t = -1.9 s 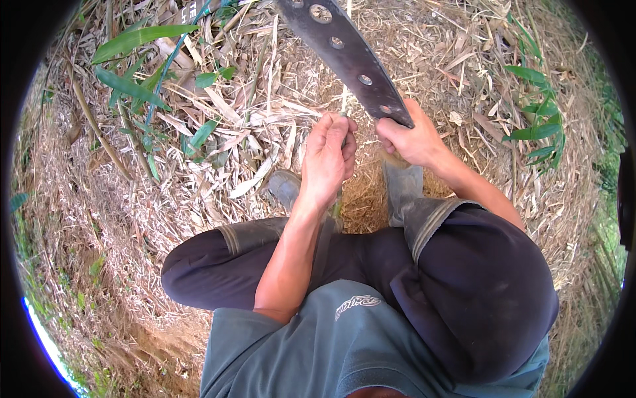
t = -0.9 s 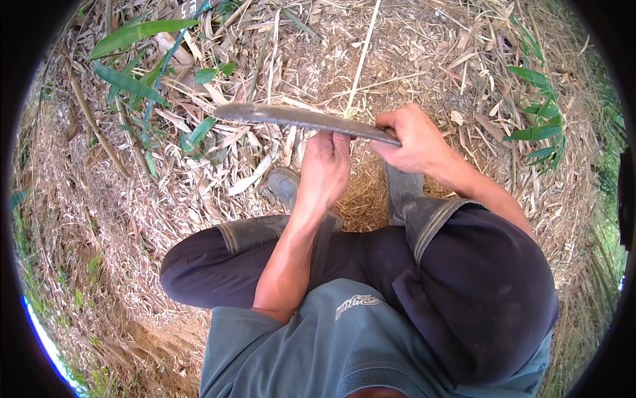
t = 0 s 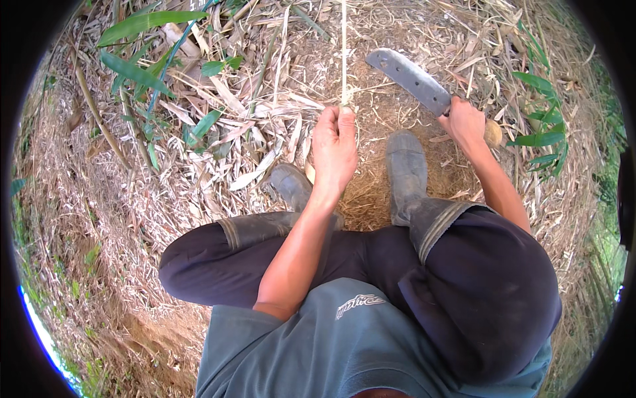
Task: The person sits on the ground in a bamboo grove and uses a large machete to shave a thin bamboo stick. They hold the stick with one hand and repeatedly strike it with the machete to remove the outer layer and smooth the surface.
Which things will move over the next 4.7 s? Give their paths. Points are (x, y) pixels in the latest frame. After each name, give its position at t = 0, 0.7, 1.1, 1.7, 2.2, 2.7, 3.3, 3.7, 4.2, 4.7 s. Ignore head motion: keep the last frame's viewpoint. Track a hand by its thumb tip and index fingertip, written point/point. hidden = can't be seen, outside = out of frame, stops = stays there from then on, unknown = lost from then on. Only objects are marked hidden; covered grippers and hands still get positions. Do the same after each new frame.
thin shaved bamboo stick: (344, 75) (369, 78) (372, 77) (359, 72) (312, 32) (362, 45) (351, 57) (338, 62) (353, 60) (337, 56)
left hand: (346, 110)/(349, 118) (365, 114)/(359, 122) (366, 116)/(372, 125) (345, 114)/(347, 111) (314, 96)/(324, 109) (338, 103)/(342, 127) (340, 100)/(346, 128) (337, 101)/(350, 115) (352, 103)/(362, 109) (347, 116)/(344, 115)
right hand: (444, 113)/(455, 110) (360, 108)/(369, 111) (367, 105)/(377, 115) (353, 121)/(366, 119) (426, 45)/(438, 38) (353, 94)/(353, 98) (354, 99)/(353, 107) (385, 85)/(392, 89) (436, 117)/(448, 97) (453, 125)/(459, 110)

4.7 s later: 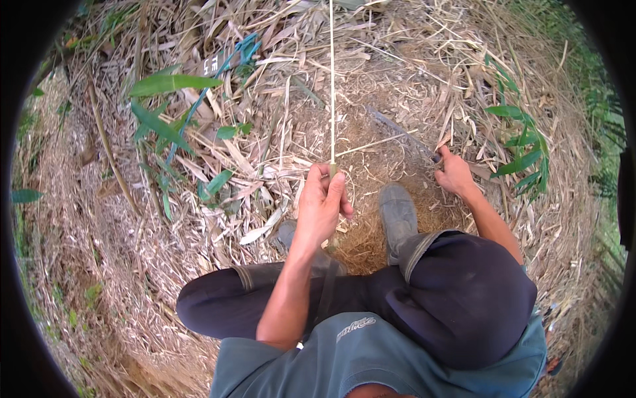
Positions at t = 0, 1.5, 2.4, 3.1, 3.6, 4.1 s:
machete with perforated blade and wooden handle: (419, 145) (348, 126) (367, 105) (340, 146) (337, 146) (358, 120)
thin shaved bamboo stick: (333, 124) (347, 166) (353, 149) (345, 177) (348, 180) (352, 156)
left hand: (342, 174)/(340, 173) (342, 194)/(347, 193) (342, 196)/(335, 187) (341, 200)/(337, 194) (341, 200)/(338, 195) (346, 203)/(348, 202)
right hand: (438, 171)/(442, 157) (363, 150)/(367, 143) (367, 139)/(372, 128) (358, 158)/(361, 148) (356, 161)/(364, 154) (365, 150)/(367, 141)

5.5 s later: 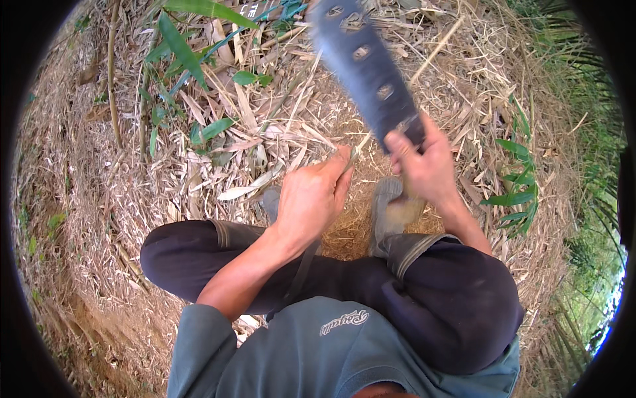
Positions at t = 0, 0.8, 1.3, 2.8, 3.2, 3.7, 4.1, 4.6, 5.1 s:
machete with perforated blade and wooden handle: (388, 102) (377, 119) (396, 98) (412, 91) (432, 82) (411, 91) (448, 78) (434, 79) (371, 106)
thin shaved bamboo stick: (366, 140) (363, 152) (372, 132) (376, 129) (380, 128) (373, 122) (379, 108) (367, 104) (342, 119)
left hand: (348, 173)/(344, 152) (350, 175)/(345, 161) (351, 174)/(347, 162) (344, 176)/(338, 163) (342, 178)/(341, 164) (336, 171)/(336, 152) (327, 163)/(324, 144) (319, 163)/(317, 146) (316, 163)/(312, 147)
right hand: (384, 136)/(388, 129) (389, 139)/(390, 130) (387, 133)/(390, 126) (413, 114)/(412, 113) (427, 107)/(427, 108) (412, 116)/(412, 114) (433, 99)/(431, 94) (416, 102)/(415, 100) (372, 128)/(375, 123)

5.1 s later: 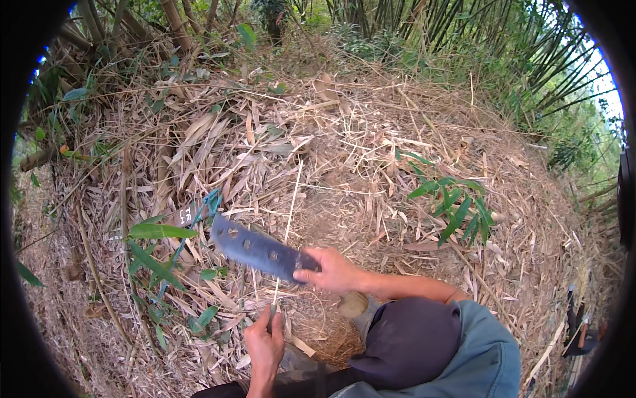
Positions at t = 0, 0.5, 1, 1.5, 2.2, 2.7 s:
machete with perforated blade and wooden handle: (288, 263) (291, 255) (294, 249) (341, 245) (340, 251) (340, 251)
thin shaved bamboo stick: (279, 280) (281, 274) (267, 268) (199, 256) (207, 177) (221, 224)
left hand: (278, 315)/(272, 306) (281, 313)/(275, 305) (270, 307)/(270, 301) (221, 303)/(227, 294) (231, 258)/(237, 248) (230, 269)/(237, 260)
right hand: (296, 277)/(299, 271) (297, 270)/(298, 263) (302, 262)/(302, 257) (344, 251)/(346, 246) (297, 188)/(298, 170) (222, 272)/(225, 252)

